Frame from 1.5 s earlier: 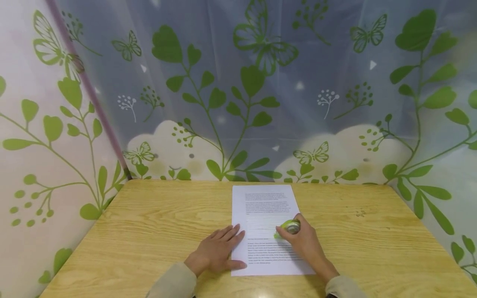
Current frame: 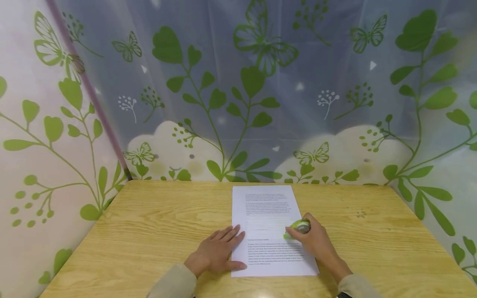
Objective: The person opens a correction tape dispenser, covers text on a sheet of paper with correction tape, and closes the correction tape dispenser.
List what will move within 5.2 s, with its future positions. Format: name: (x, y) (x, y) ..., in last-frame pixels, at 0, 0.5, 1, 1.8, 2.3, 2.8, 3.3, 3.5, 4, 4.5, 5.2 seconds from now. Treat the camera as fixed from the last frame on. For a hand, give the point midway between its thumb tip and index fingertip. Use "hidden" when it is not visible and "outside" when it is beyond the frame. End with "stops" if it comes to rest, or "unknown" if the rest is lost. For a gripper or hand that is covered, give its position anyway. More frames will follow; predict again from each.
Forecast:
green correction tape dispenser: (300, 227) (302, 227) (307, 227) (313, 226) (315, 227) (319, 226) (301, 225) (283, 227) (263, 229) stops
right hand: (290, 224) (293, 223) (297, 223) (302, 224) (304, 223) (308, 220) (292, 217) (275, 220) (257, 223) stops

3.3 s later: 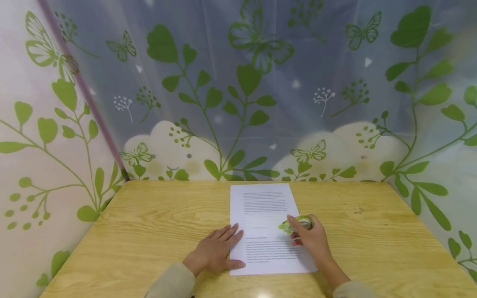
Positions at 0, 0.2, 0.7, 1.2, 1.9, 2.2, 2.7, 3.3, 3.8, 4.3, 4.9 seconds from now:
green correction tape dispenser: (299, 223) (281, 225) (261, 227) (259, 228) (262, 228) (264, 228) (270, 228) (278, 228) (282, 228) stops
right hand: (290, 215) (273, 218) (255, 221) (253, 223) (255, 224) (258, 224) (263, 224) (271, 225) (275, 224) stops

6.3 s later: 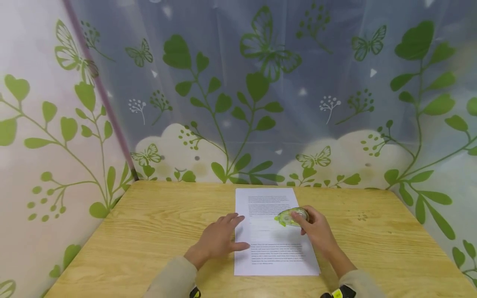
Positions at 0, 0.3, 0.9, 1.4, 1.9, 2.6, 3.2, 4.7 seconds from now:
green correction tape dispenser: (291, 217) (288, 215) (283, 217) (282, 219) (281, 221) (281, 222) (281, 224) (299, 208)
left hand: (246, 227) (249, 220) (264, 218) (274, 223) (273, 226) (264, 227) (263, 224) (250, 210)
right hand: (290, 210) (287, 208) (282, 210) (280, 212) (280, 215) (280, 215) (279, 216) (295, 203)

